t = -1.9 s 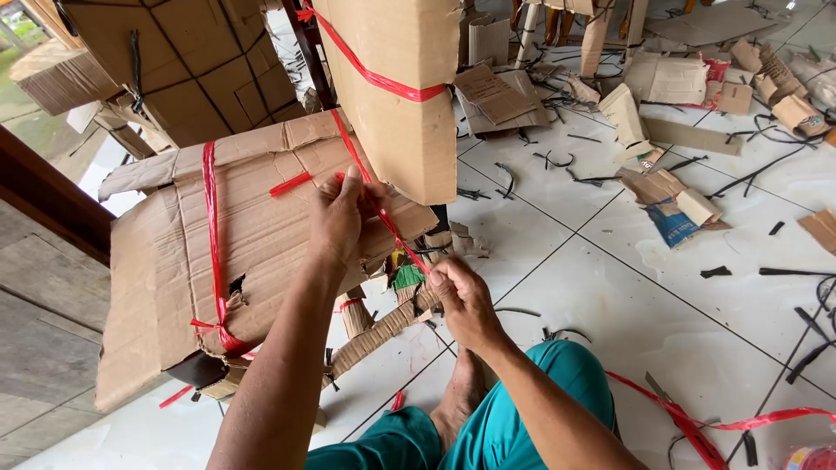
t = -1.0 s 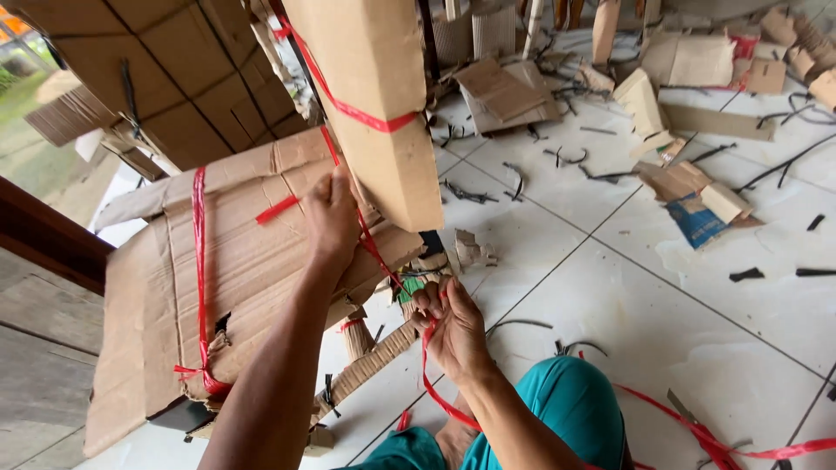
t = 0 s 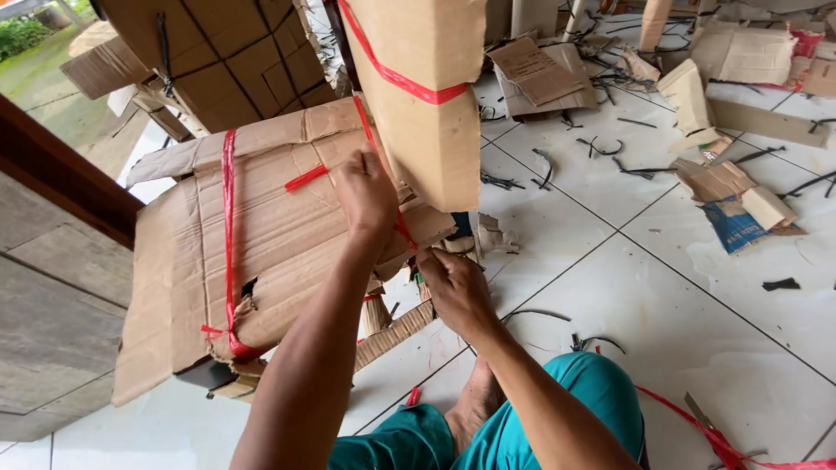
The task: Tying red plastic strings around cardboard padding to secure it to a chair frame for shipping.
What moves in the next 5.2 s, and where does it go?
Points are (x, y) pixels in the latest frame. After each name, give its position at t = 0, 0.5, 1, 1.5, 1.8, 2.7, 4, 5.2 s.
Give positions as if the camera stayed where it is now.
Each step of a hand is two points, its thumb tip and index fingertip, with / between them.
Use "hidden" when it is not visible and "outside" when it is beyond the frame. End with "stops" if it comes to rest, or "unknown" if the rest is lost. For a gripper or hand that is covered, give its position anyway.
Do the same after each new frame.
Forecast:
long red plastic string: (408, 238) (447, 242) (435, 314) (369, 431) (378, 369) (422, 309) (451, 311) (381, 364)
left hand: (368, 148)/(376, 173) (355, 156)/(370, 182) (429, 280)/(435, 317) (446, 299)/(445, 313) (419, 302)/(406, 283) (402, 281)/(401, 276) (367, 242)/(358, 268) (239, 402)/(194, 411)
right hand: (422, 255)/(420, 282) (430, 263)/(430, 298) (431, 323)/(418, 334) (423, 264)/(429, 283) (441, 262)/(427, 269) (439, 292)/(409, 263) (477, 238)/(471, 248) (457, 286)/(491, 250)

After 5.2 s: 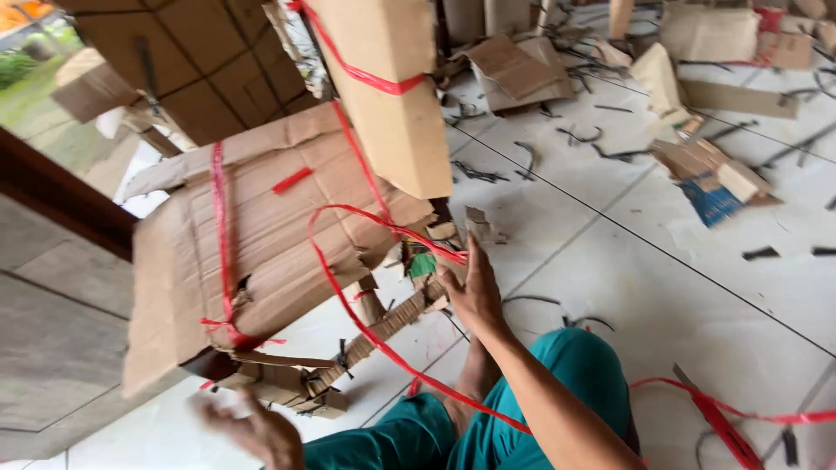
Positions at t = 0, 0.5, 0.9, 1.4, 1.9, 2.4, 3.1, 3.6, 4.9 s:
cardboard-wrapped chair with red ties: (285, 222) (299, 211) (326, 182) (363, 163) (362, 153) stops
long red plastic string: (342, 298) (293, 283) (293, 283) (490, 270) (523, 325) (563, 392) (563, 392) (563, 392) (549, 213)
red utility knife: (712, 414) (712, 414) (712, 414) (712, 414) (712, 414) (719, 398) (741, 409) (704, 416) (603, 123)
left hand: (240, 389)/(198, 402) (294, 350)/(285, 360) (393, 307)/(350, 301) (487, 298)/(428, 279) (521, 324)/(516, 307) (458, 365)/(466, 365) (491, 350)/(499, 340) (500, 140)/(483, 120) (498, 65)/(490, 73)
right hand: (440, 269)/(471, 233) (444, 224)/(461, 220) (506, 192)/(518, 169) (514, 301)/(525, 279) (518, 414)/(510, 407) (719, 412)/(724, 395) (715, 427)/(723, 421) (708, 439)/(672, 439) (591, 152)/(579, 144)

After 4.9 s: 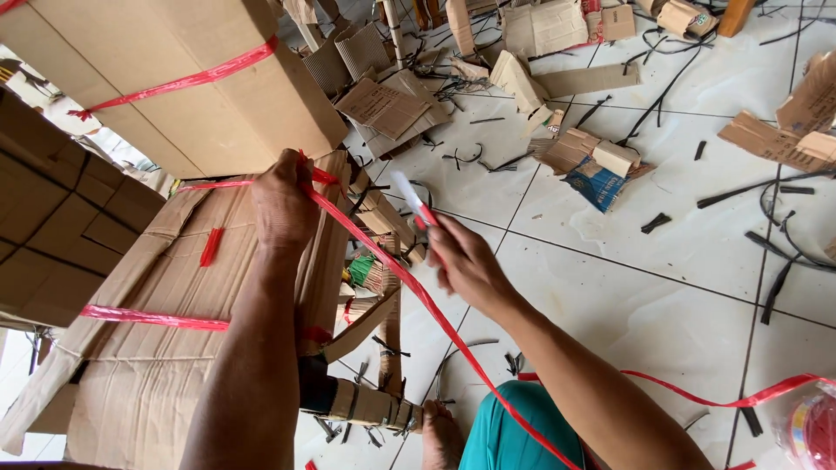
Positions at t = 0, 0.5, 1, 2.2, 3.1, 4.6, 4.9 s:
cardboard-wrapped chair with red ties: (216, 281) (216, 281) (216, 281) (216, 281) (235, 279) (250, 257) (264, 249)
long red plastic string: (425, 298) (421, 299) (426, 303) (550, 405) stops
red utility knife: (423, 213) (357, 200) (345, 189) (580, 324) (504, 414) stops
left hand: (310, 163)/(306, 173) (316, 164)/(316, 168) (321, 174)/(326, 179) outside/(232, 430) (69, 355)/(56, 400) (162, 418)/(156, 354) (243, 386)/(201, 326)
right hand: (434, 232)/(425, 219) (379, 217)/(362, 191) (365, 213)/(353, 182) (602, 336)/(600, 317) (349, 409)/(351, 374) (305, 358)/(275, 291) (315, 336)/(280, 285)

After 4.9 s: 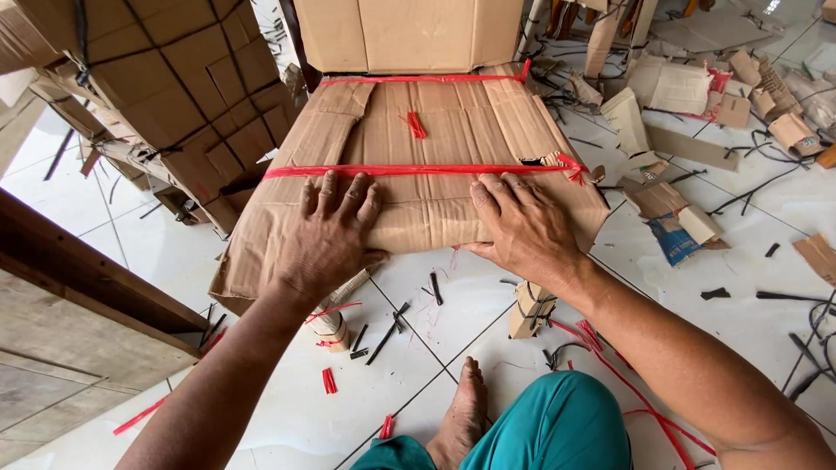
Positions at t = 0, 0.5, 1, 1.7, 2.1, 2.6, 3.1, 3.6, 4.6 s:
cardboard-wrapped chair with red ties: (421, 154) (416, 155) (419, 154) (419, 155) (418, 154) (419, 152) (417, 150) (426, 154) (444, 159)
left hand: (379, 264)/(378, 191) (379, 247)/(376, 201) (241, 215)/(237, 188) (319, 281)/(299, 190) (272, 219)/(256, 186) (237, 247)/(245, 212) (300, 239)/(242, 214) (306, 237)/(267, 228) (321, 321)/(278, 214)
right hand: (470, 246)/(477, 185) (487, 211)/(484, 199) (485, 208)/(484, 201) (478, 213)/(479, 199) (478, 213)/(480, 199) (479, 210)/(478, 198) (476, 209)/(477, 197) (487, 213)/(490, 202) (503, 247)/(493, 201)

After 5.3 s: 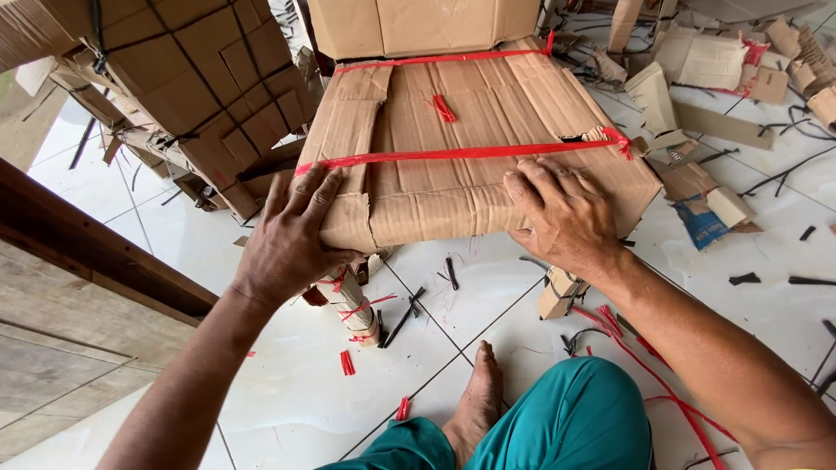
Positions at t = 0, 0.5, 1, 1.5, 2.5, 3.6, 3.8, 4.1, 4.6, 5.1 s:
left hand: (356, 262)/(347, 170) (365, 225)/(349, 196) (365, 213)/(352, 201) (345, 248)/(346, 197) (360, 252)/(354, 191) (347, 255)/(307, 198) (346, 252)/(296, 193) (352, 253)/(298, 203) (335, 256)/(277, 232) (342, 260)/(329, 259)
right hand: (513, 209)/(510, 179) (514, 196)/(518, 176) (531, 198)/(526, 183) (531, 200)/(521, 181) (520, 200)/(519, 181) stops

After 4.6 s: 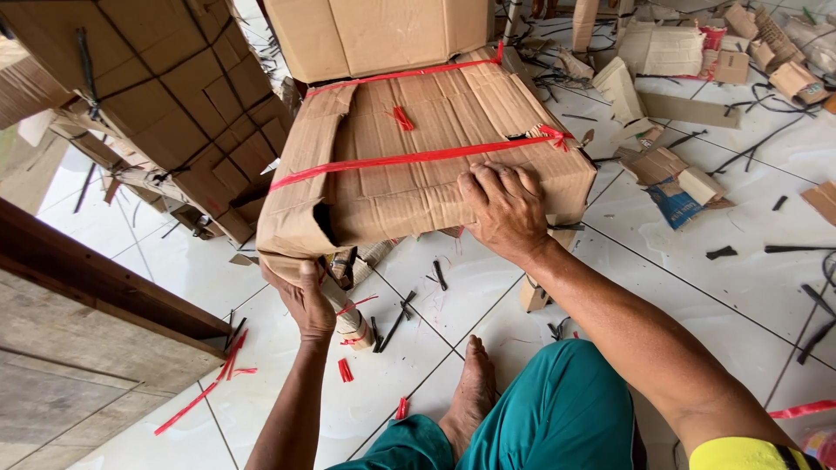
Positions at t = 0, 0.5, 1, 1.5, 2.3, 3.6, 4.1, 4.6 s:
cardboard-wrapped chair with red ties: (418, 144) (418, 143) (428, 142) (440, 143) (442, 145) (440, 146) (447, 145) (435, 152)
left hand: (310, 260)/(257, 244) (321, 265)/(310, 266) (346, 262)/(323, 250) (385, 289)/(364, 255) (377, 277)/(347, 256) (398, 280)/(347, 248) (383, 276)/(368, 251) (388, 289)/(357, 244)
right hand: (467, 195)/(465, 175) (466, 190)/(461, 172) (488, 185)/(480, 168) (517, 185)/(516, 167) (457, 273)/(441, 193) (374, 262)/(332, 231) (372, 259)/(350, 235) (443, 340)/(427, 324)

